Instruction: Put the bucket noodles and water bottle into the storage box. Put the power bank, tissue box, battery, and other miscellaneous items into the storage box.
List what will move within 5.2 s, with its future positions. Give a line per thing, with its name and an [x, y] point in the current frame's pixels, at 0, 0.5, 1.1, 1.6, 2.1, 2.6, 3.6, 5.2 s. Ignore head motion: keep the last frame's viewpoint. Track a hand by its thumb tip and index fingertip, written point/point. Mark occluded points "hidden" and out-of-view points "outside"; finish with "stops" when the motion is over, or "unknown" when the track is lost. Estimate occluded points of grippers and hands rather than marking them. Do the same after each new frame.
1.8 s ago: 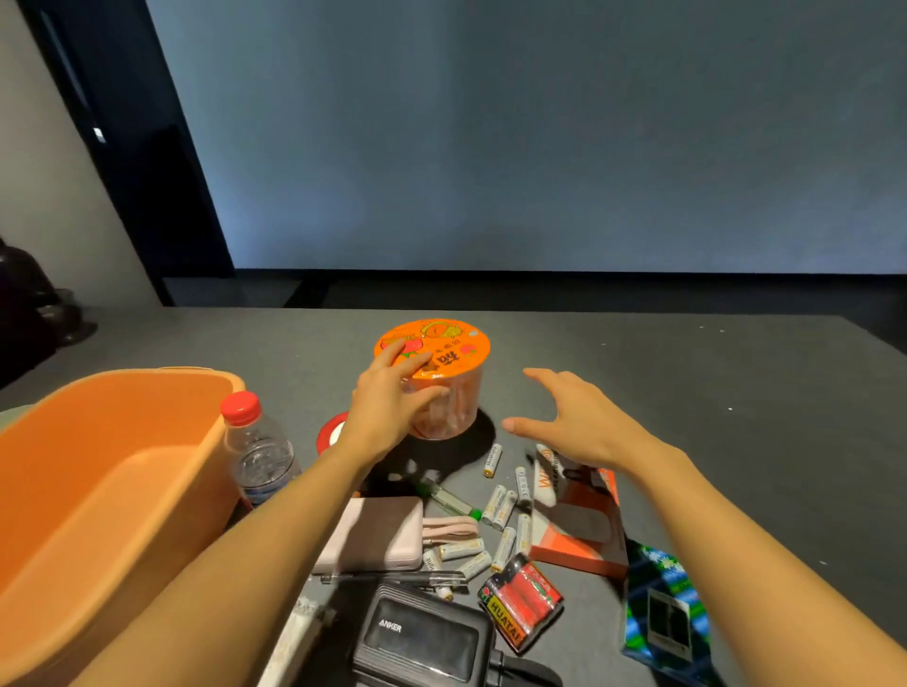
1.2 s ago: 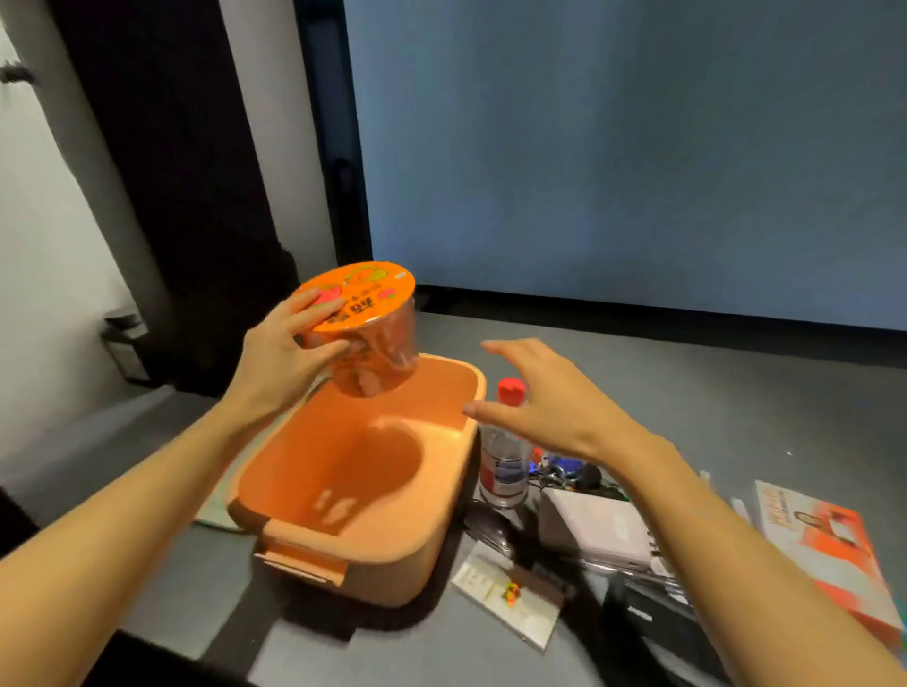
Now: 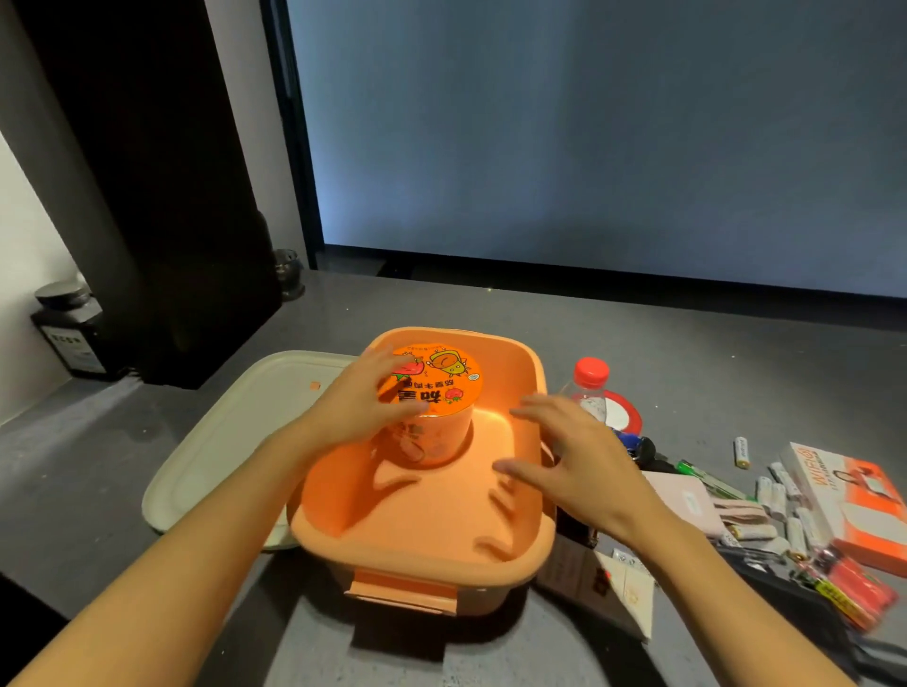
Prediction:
red-capped water bottle: [587, 394] [588, 390] [528, 364] [496, 432] [495, 443] [498, 456] stops
pink power bank: [682, 504] [682, 504] [682, 504] [682, 504] [682, 504] [682, 504] [682, 505] [626, 365]
black Anker power bank: [787, 606] [787, 606] [787, 606] [787, 606] [787, 606] [787, 606] [767, 607] [783, 389]
left hand: [427, 402]/[413, 347] [394, 366]/[393, 355] [395, 369]/[393, 344] [395, 369]/[388, 341] [395, 368]/[386, 340] [404, 371]/[391, 348] [682, 541]/[649, 449] [589, 411]/[589, 262]
right hand: [494, 465]/[508, 400] [588, 346]/[602, 321] [526, 346]/[553, 310] [481, 432]/[511, 395] [486, 486]/[494, 464] [515, 440]/[526, 389] [783, 648]/[746, 537] [785, 433]/[770, 358]

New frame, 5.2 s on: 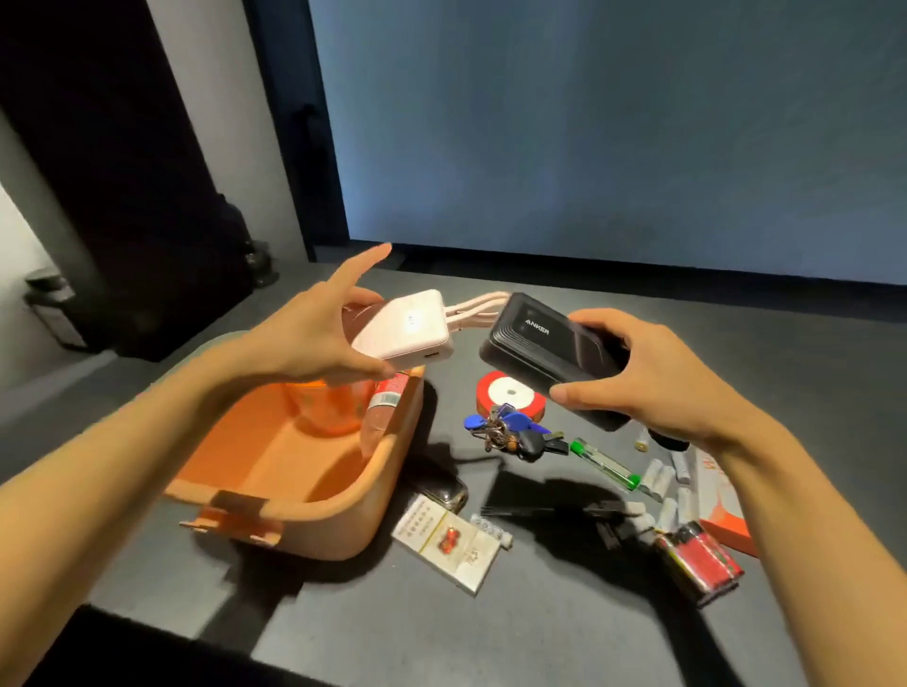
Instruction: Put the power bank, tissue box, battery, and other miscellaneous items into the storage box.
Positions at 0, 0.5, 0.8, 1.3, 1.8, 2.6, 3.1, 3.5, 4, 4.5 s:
pink power bank: [405, 330] [263, 436] [267, 455] [273, 483] [240, 476] hidden hidden hidden hidden hidden
black Anker power bank: [553, 354] [300, 344] [289, 344] [297, 367] [292, 407] [268, 478] [279, 489] stops
red pack of large batteries: [699, 561] [699, 561] [699, 561] [699, 561] [699, 561] [699, 561] [699, 561] [699, 561] [702, 563] [640, 487]
blue-green striped tissue pack: [855, 618] [855, 618] [855, 618] [855, 618] [855, 618] [855, 618] [855, 618] [855, 618] [839, 599] [773, 461]
left hand: [399, 374]/[392, 237] [265, 482]/[302, 376] unknown
right hand: [551, 396]/[555, 326] [327, 382]/[337, 322] [312, 381]/[321, 322] [309, 397]/[320, 342] [287, 438]/[308, 386] [244, 482]/[271, 443] [465, 394]/[473, 364] [728, 499]/[735, 460] [807, 658]/[825, 513] [741, 516]/[757, 400]

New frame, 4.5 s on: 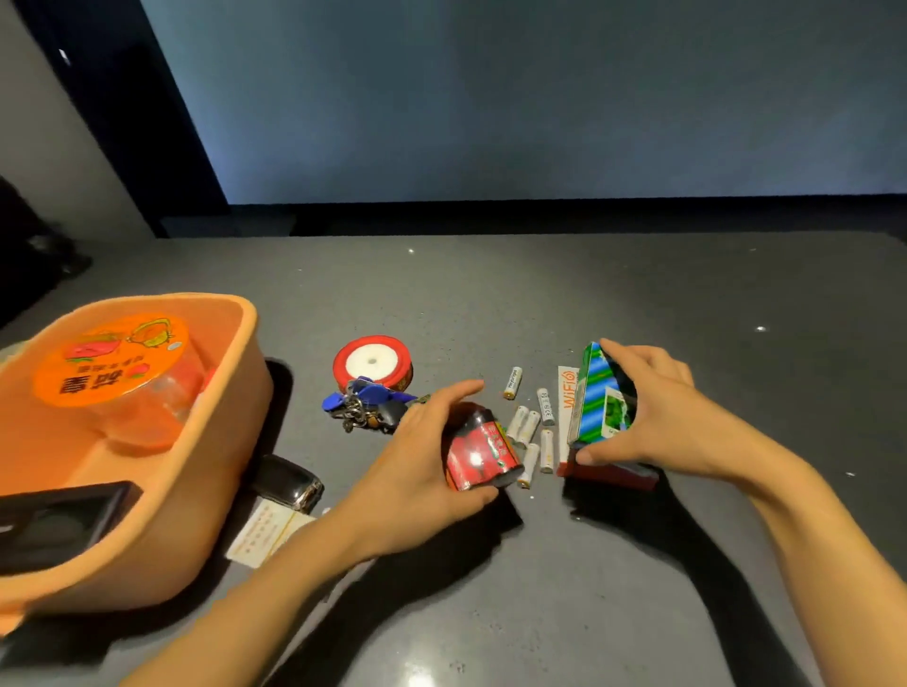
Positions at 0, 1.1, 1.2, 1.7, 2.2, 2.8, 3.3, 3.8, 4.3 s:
red pack of large batteries: [479, 449] [120, 481] [105, 477] [114, 528] [115, 546] [100, 552] [114, 547] [93, 524] [92, 474]
blue-green striped tissue pack: [602, 397] [67, 355] [58, 354] [82, 346] [63, 359] [38, 363] [53, 346] [52, 339] [57, 337]
left hand: [500, 493]/[488, 381] [71, 527]/[120, 402] [57, 521]/[112, 399] [53, 560]/[113, 462] [66, 524]/[117, 477] [27, 570]/[83, 473] [25, 573]/[86, 490] [5, 543]/[37, 467] [47, 471]/[86, 436]
right hand: [574, 459]/[590, 335] [48, 424]/[159, 286] [39, 423]/[154, 286] [71, 405]/[171, 281] [57, 415]/[154, 296] [42, 416]/[136, 295] [54, 397]/[161, 281] [50, 392]/[169, 275] [62, 387]/[172, 274]

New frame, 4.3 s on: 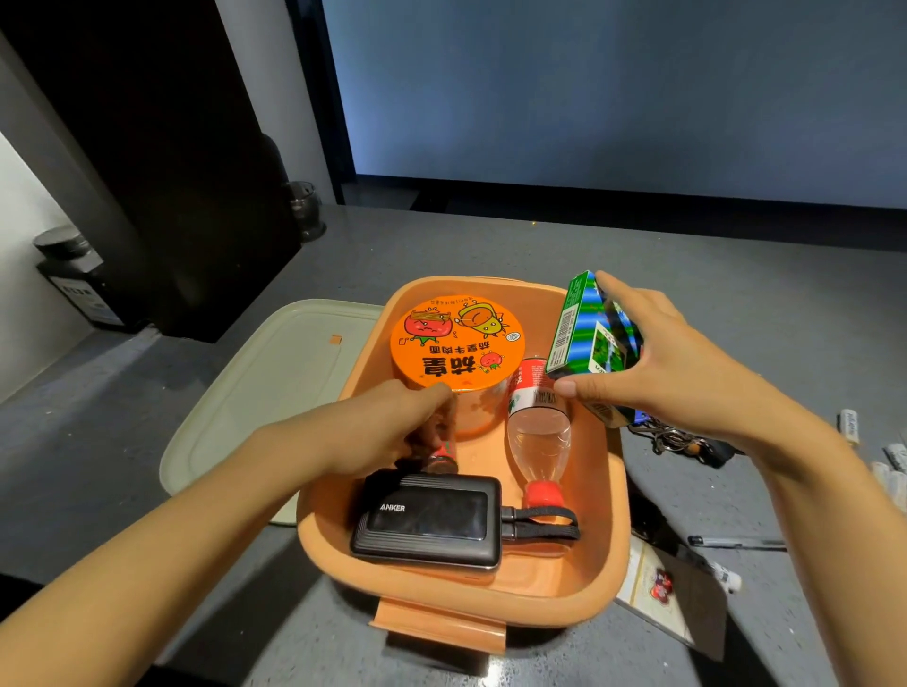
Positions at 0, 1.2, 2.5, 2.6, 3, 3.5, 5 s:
red pack of large batteries: [434, 453] [416, 446] [416, 446] [416, 446] [416, 446] [416, 446] hidden
blue-green striped tissue pack: [592, 336] [430, 515] [637, 540] [637, 540] [637, 540] [637, 540] hidden
orange and white WiFi box: hidden hidden outside outside outside outside [456, 498]
black pen: [737, 543] [737, 543] [737, 543] [737, 543] [728, 531] [677, 403] [480, 396]
left hand: [430, 451]/[454, 419] [397, 404]/[390, 331] outside outside/[873, 469] [811, 549]/[797, 490] [801, 441]/[798, 380] [461, 400]/[474, 383]
right hand: [563, 388]/[587, 265] [425, 503]/[480, 464] outside outside outside outside [517, 367]/[508, 362]

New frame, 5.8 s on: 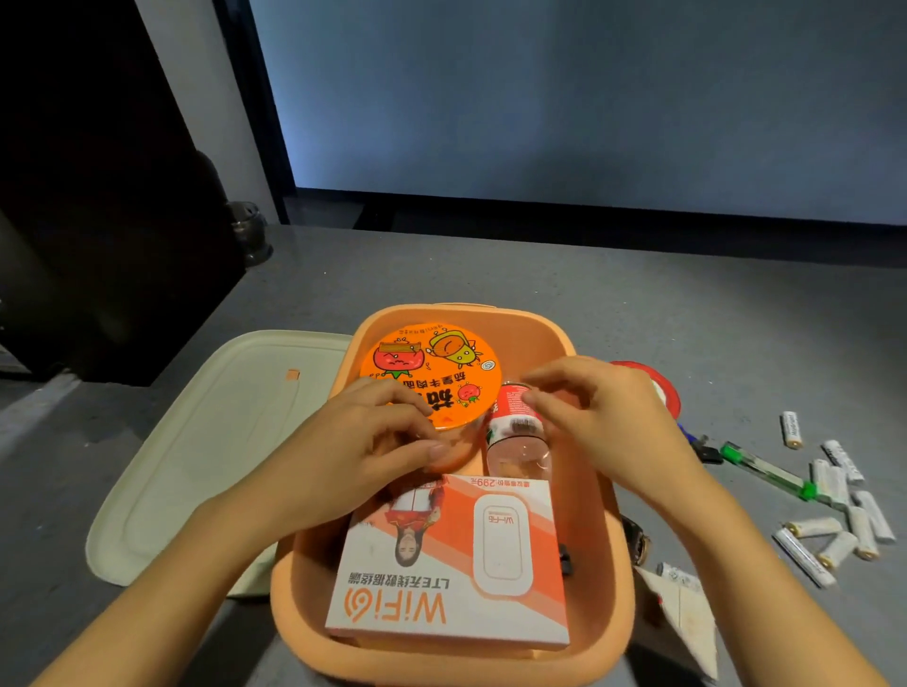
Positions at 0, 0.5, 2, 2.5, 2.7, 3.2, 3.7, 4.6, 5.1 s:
red ribbon spool: [652, 387] [624, 388] [471, 458] stops
white cigarette pack: [675, 618] [675, 618] [675, 618] [675, 618] [675, 618] [699, 613] [864, 569] [430, 395] [521, 407]
black car key fob: [633, 541] [633, 541] [633, 541] [633, 541] [633, 541] [633, 541] [595, 495] [521, 405] [541, 462]
left hand: [440, 447]/[447, 444] [446, 394]/[447, 386] [516, 432]/[514, 397] outside/[834, 513] outside/[728, 548] [718, 656]/[659, 546] [902, 636]/[804, 500] [451, 442]/[457, 355] [512, 436]/[561, 369]
right hand: [521, 394]/[515, 375] [593, 413]/[643, 368] [547, 400]/[552, 352] [834, 475]/[815, 423] [828, 498]/[801, 446] [772, 516]/[741, 462] [593, 540]/[582, 494] [490, 415]/[529, 403] [597, 346]/[591, 343]

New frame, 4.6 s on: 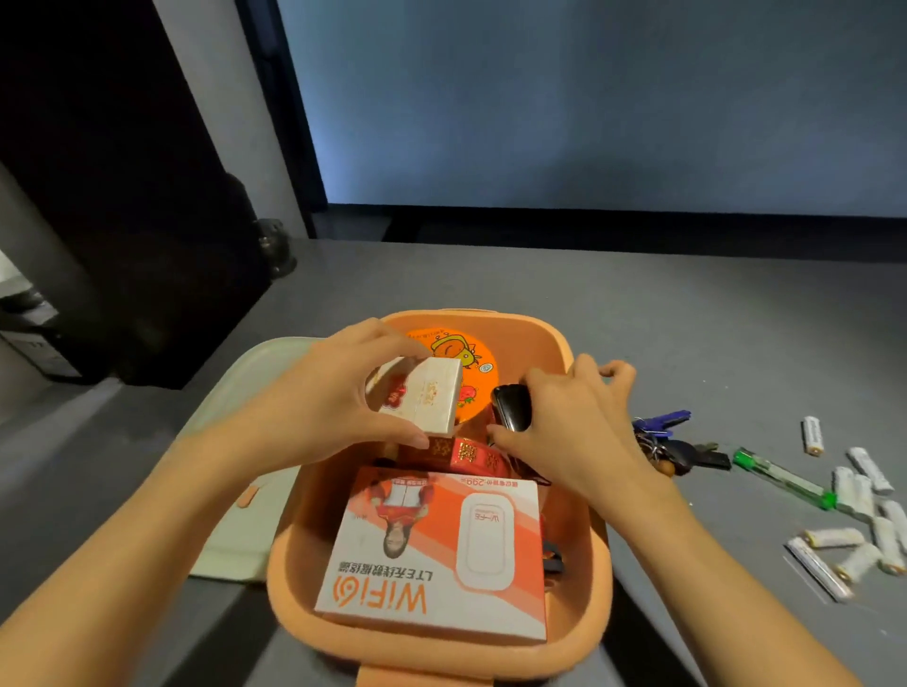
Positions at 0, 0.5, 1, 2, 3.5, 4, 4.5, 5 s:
white cigarette pack: [418, 395] [512, 408] [528, 408] stops
black car key fob: [512, 407] [533, 464] [533, 464] [533, 464] [533, 464] [533, 464] [533, 464] hidden
bunch of white AA batteries: [823, 558] [823, 558] [823, 558] [823, 558] [818, 565] [827, 577] [531, 436] [371, 446]
bunch of white AA batteries: [873, 555] [873, 555] [873, 555] [873, 555] [866, 578] [865, 585] [639, 451] [393, 441]
left hand: [436, 440]/[444, 357] [501, 436]/[549, 371] [505, 416]/[524, 330] [774, 543]/[769, 459] [866, 620]/[834, 528] [874, 620]/[837, 540] [573, 487]/[543, 392] [388, 458]/[396, 394]
right hand: [483, 416]/[521, 405] [587, 349]/[584, 346] [605, 359]/[602, 358] [888, 559]/[862, 498] [867, 603]/[835, 519] [854, 628]/[810, 532] [629, 514]/[585, 412] [369, 470]/[364, 402]

